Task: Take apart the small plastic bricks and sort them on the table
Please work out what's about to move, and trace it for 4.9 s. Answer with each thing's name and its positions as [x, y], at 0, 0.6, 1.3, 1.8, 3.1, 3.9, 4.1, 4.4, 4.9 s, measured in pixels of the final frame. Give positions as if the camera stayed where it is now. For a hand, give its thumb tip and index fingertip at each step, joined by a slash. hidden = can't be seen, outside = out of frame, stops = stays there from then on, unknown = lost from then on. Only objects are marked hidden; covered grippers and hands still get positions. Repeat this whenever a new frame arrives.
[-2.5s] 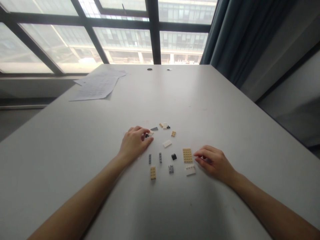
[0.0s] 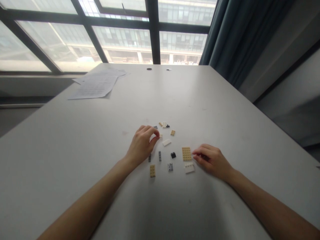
small white brick: [161, 137] [177, 150] [183, 160] [184, 161] hidden [179, 167] stops
left hand: [158, 136]/[158, 138] [174, 149]/[175, 153] [182, 158]/[180, 163] [182, 159]/[180, 164] [184, 163]/[189, 165] [158, 141]/[158, 139] [151, 140]/[152, 140] [143, 145]/[144, 144] [145, 160]/[147, 154]
right hand: [195, 156]/[193, 156] [194, 159]/[192, 159] [193, 164]/[189, 162] [192, 168]/[189, 166] [188, 168]/[185, 164] [193, 159]/[191, 156] [185, 170]/[181, 164] [180, 172]/[175, 171] [169, 159]/[165, 154]

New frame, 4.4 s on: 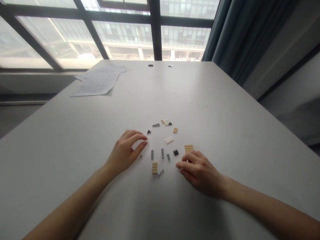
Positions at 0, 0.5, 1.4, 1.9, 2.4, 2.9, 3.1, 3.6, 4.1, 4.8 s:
short gray brick: [161, 173] [161, 173] [161, 173] [161, 173] [161, 173] [164, 172] [165, 171] [167, 170] stops
short gray brick: [169, 157] [169, 157] [169, 157] [169, 157] [169, 157] [168, 156] [169, 159] [173, 166] stops
left hand: [145, 142]/[146, 141] [148, 157]/[149, 151] [135, 148]/[136, 146] [130, 155]/[131, 153] [145, 173]/[148, 170] [158, 176]/[165, 174] [162, 175]/[167, 173] [166, 175]/[165, 167] [166, 174]/[166, 168] [165, 174]/[168, 171]
right hand: [182, 169]/[177, 168] [171, 157]/[167, 151] [192, 152]/[188, 146] [169, 162]/[167, 154] [173, 160]/[172, 156] [168, 159]/[169, 159] [169, 160]/[172, 162] [173, 163]/[175, 165] [174, 170]/[173, 163] [173, 165]/[174, 168]

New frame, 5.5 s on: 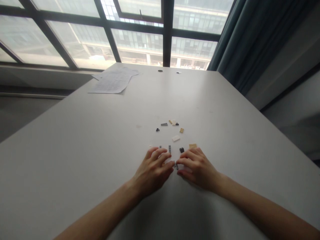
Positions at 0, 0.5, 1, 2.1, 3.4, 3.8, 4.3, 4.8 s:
tiny black piece: [177, 124] [177, 124] [177, 124] [177, 124] [178, 125] [176, 124] [162, 131] [160, 134]
left hand: [171, 167]/[176, 163] [171, 167]/[177, 163] [171, 167]/[175, 163] [156, 133]/[158, 127] [154, 133]/[155, 133] [151, 133]/[154, 134] [157, 132]/[157, 134] [155, 129]/[152, 131]
right hand: [179, 169]/[178, 164] [177, 167]/[176, 167] [177, 166]/[174, 161] [193, 139]/[191, 137] [179, 124]/[177, 125] [177, 125]/[174, 125] [165, 132]/[162, 133] [160, 135]/[159, 134]

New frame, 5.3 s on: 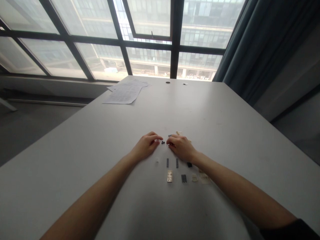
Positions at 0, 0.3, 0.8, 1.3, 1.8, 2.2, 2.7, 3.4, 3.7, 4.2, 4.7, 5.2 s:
tiny black piece: [163, 142] [163, 142] [163, 143] [163, 143] [163, 144] [163, 144] [163, 145] [162, 147] [163, 148] stops
left hand: [158, 142]/[163, 141] [159, 143]/[163, 142] [158, 144]/[164, 142] [159, 144]/[164, 142] [160, 144]/[164, 144] [161, 147]/[165, 144] [161, 144]/[162, 146] [158, 144]/[163, 143] [159, 146]/[164, 147] [160, 149]/[163, 148] stops
right hand: [170, 145]/[166, 145] [174, 147]/[170, 145] [171, 147]/[168, 147] [166, 145]/[168, 147] [173, 143]/[172, 143] [171, 147]/[168, 146] [170, 148]/[167, 147] [168, 150]/[166, 150] [170, 149]/[166, 147] [168, 149]/[167, 149] [168, 148]/[166, 148] [191, 137]/[190, 136]

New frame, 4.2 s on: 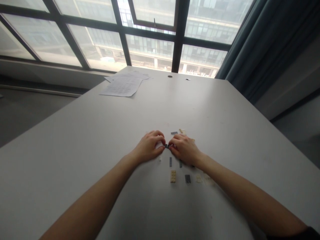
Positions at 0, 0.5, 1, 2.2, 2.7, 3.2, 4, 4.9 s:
flat gray plate: [174, 133] [174, 133] [174, 133] [175, 136] [180, 140] stops
left hand: [163, 146]/[165, 146] [163, 147]/[165, 147] [164, 147]/[166, 145] [174, 136]/[174, 136] [180, 133]/[179, 129] [184, 134]/[183, 130] [181, 134]/[180, 131] [179, 135]/[178, 132]
right hand: [171, 147]/[170, 147] [171, 146]/[169, 146] [195, 135]/[194, 134] [198, 139]/[196, 140] [197, 139]/[195, 140] stops

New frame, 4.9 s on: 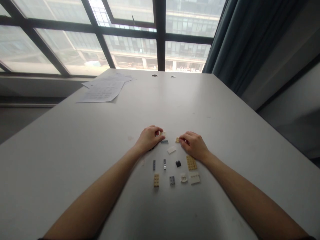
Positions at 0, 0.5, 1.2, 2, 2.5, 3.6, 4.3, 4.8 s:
narrow tan piece: hidden hidden hidden hidden hidden [158, 136] [149, 162] [137, 152]
left hand: [164, 136]/[163, 133] [164, 136]/[163, 133] [163, 136]/[163, 132] [165, 138]/[164, 135] [165, 139]/[163, 136] [158, 138]/[159, 136] [148, 166]/[149, 159] [137, 154]/[137, 149]
right hand: [181, 140]/[179, 141] [181, 140]/[179, 141] [180, 140]/[179, 141] [181, 140]/[179, 140] [184, 136]/[182, 135] [187, 132]/[185, 132] stops

